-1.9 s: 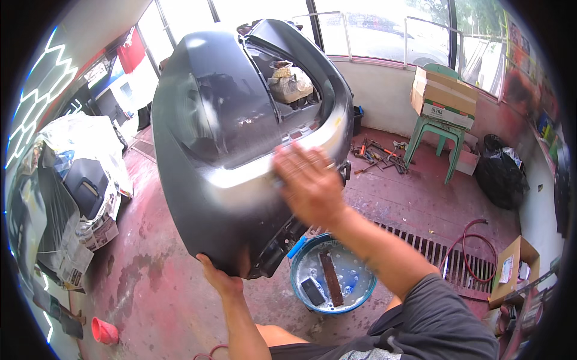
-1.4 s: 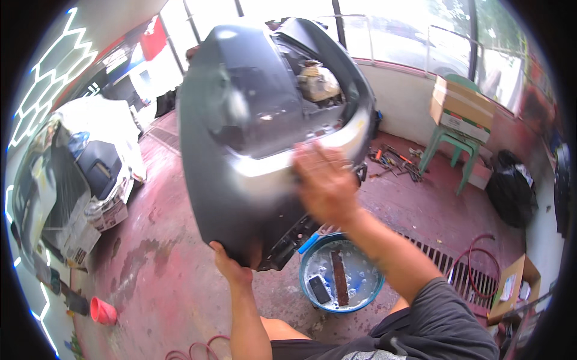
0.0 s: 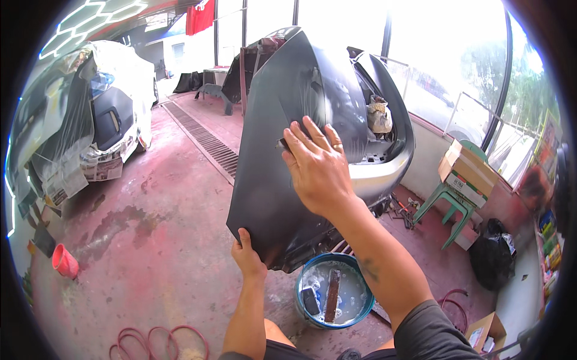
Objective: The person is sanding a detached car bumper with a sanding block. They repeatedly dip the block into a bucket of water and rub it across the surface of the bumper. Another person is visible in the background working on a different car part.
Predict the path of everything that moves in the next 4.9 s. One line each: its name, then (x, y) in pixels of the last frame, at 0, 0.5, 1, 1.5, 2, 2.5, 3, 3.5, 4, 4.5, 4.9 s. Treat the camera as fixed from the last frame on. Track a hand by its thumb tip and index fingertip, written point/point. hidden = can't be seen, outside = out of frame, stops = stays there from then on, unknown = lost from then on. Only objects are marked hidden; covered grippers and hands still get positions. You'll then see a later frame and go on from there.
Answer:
black sanding block with sandpaper: (287, 144) (333, 278) (336, 269) (358, 247) (392, 211) (295, 190) (287, 194) (281, 142) (300, 172) (290, 132) (314, 192)
left hand: (238, 227)/(250, 225) (230, 227)/(243, 227) (235, 225)/(247, 222) (239, 223)/(240, 216) (244, 233)/(246, 227) (241, 234)/(244, 230) (247, 234)/(249, 231) stops
right hand: (288, 158)/(289, 132) (331, 284)/(330, 277) (335, 275)/(336, 273) (336, 291)/(337, 285) (395, 223)/(391, 204) (307, 219)/(287, 196) (289, 208)/(278, 169) (289, 195)/(279, 160) (298, 212)/(293, 175) (283, 183)/(281, 148) (311, 225)/(299, 194)

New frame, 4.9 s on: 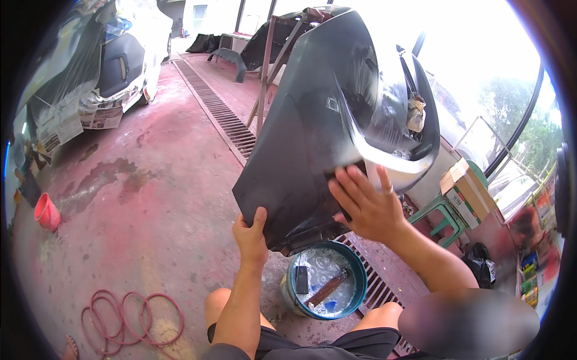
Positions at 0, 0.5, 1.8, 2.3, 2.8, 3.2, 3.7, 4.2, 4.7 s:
black sanding block with sandpaper: (347, 175) (332, 108) (346, 176) (345, 197) (341, 159) (403, 180) (383, 186) (396, 185) (368, 196)
left hand: (261, 208)/(260, 205) (267, 211)/(266, 207) (260, 210)/(262, 207) (256, 207)/(257, 202) (257, 210)/(260, 203) (254, 209)/(260, 198) (248, 208)/(259, 196) (246, 206)/(253, 195) (248, 206)/(263, 195)
right hand: (335, 209)/(333, 173) (313, 168)/(321, 126) (346, 214)/(342, 186) (330, 220)/(332, 195) (315, 212)/(321, 175) (367, 193)/(399, 180) (344, 188)/(383, 185) (375, 183)/(397, 184) (343, 197)/(372, 193)

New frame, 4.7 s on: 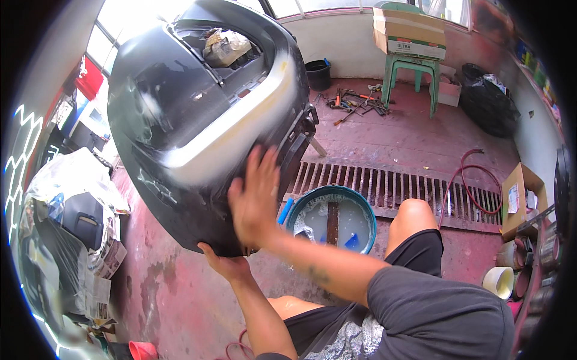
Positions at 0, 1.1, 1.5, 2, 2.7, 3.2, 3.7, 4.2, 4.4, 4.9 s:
black sanding block with sandpaper: (255, 157) (270, 124) (248, 133) (228, 204) (235, 199) (334, 210) (318, 216) (324, 225) (325, 225) (331, 225)
left hand: (196, 246)/(208, 222) (196, 248)/(206, 227) (201, 243)/(211, 223) (200, 242)/(210, 225) (204, 239)/(213, 223) (190, 247)/(191, 237) (273, 167)/(257, 131) (324, 248)/(323, 247) (325, 238)/(321, 238) (260, 189)/(268, 176)
right hand: (233, 184)/(258, 151) (241, 160)/(271, 129) (227, 185)/(246, 143) (228, 232)/(220, 194) (237, 225)/(223, 193) (331, 207)/(331, 196) (325, 226)/(324, 219) (329, 229)/(325, 226) (331, 230)/(326, 225) (331, 226)/(329, 220)

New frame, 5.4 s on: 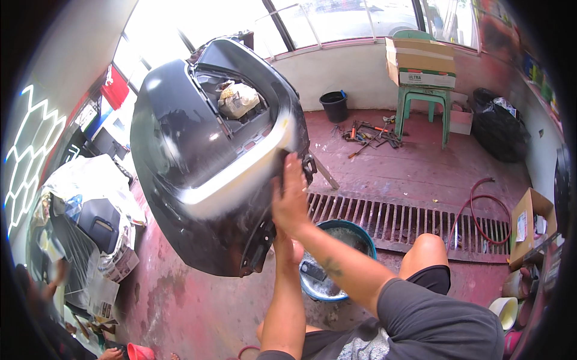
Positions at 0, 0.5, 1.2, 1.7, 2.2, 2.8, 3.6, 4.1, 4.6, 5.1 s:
black sanding block with sandpaper: (283, 162) (261, 195) (266, 189) (295, 136) (287, 174) (284, 118) (270, 172) (277, 125) (320, 125) (321, 264)
left hand: (275, 219)/(284, 205) (274, 225)/(279, 214) (275, 226)/(279, 213) (276, 225)/(285, 210) (266, 229)/(278, 217) (268, 230)/(280, 218) (272, 228)/(283, 210) (269, 227)/(284, 215) (265, 229)/(275, 216) (265, 226)/(277, 213)
right hand: (276, 182)/(294, 158) (254, 203)/(274, 178) (257, 197)/(279, 172) (273, 166)/(295, 143) (280, 185)/(291, 154) (272, 150)/(291, 116) (262, 179)/(282, 147) (265, 148)/(287, 120) (315, 142)/(319, 128) (320, 265)/(319, 255)

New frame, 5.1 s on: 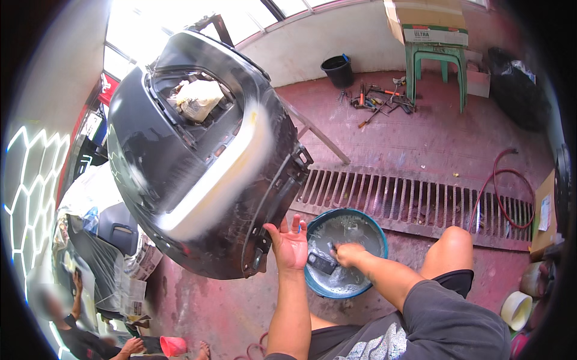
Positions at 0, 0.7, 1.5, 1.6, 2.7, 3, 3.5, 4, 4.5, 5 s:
black sanding block with sandpaper: (334, 250) (257, 162) (279, 119) (251, 182) (252, 161) (321, 126) (338, 249) (344, 236) hidden hidden
left hand: (262, 227)/(275, 210) (271, 223)/(283, 204) (274, 219)/(287, 201) (272, 222)/(285, 202) (270, 225)/(285, 202) (267, 224)/(279, 209) (294, 223)/(297, 215) (335, 237)/(329, 238) (263, 147)/(263, 105) (226, 236)/(214, 195)
right hand: (332, 252)/(332, 240) (245, 177)/(270, 144) (258, 154)/(282, 125) (249, 194)/(266, 159) (244, 174)/(262, 135) (319, 141)/(319, 128) (345, 255)/(339, 249) (351, 244)/(347, 238) (348, 246)/(343, 241) (345, 240)/(340, 231)

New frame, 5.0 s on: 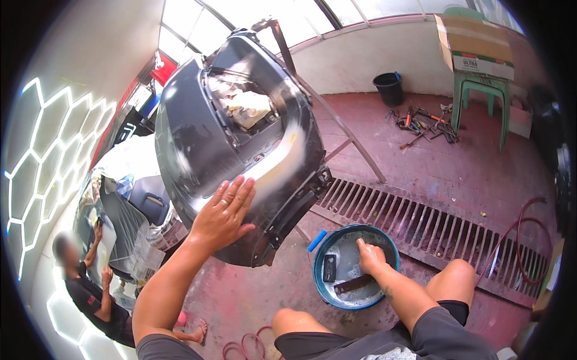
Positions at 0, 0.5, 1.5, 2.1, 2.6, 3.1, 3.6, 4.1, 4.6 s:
black sanding block with sandpaper: hidden hidden hidden hidden hidden (369, 226) (193, 153) (197, 157) (212, 177)
left hand: (254, 227)/(251, 188) (235, 220)/(221, 193) (369, 278)/(369, 273) (202, 196)/(180, 175) (253, 228)/(220, 197) (235, 260)/(228, 257) (253, 255)/(261, 246) (259, 256)/(268, 248) (255, 258)/(264, 248)
right hand: (363, 255)/(360, 246) (373, 264)/(373, 258) (376, 256)/(382, 250) (369, 259)/(371, 253) (369, 258)/(371, 251) (369, 229)/(371, 222) (190, 171)/(202, 146) (195, 170)/(202, 148) (208, 188)/(207, 165)

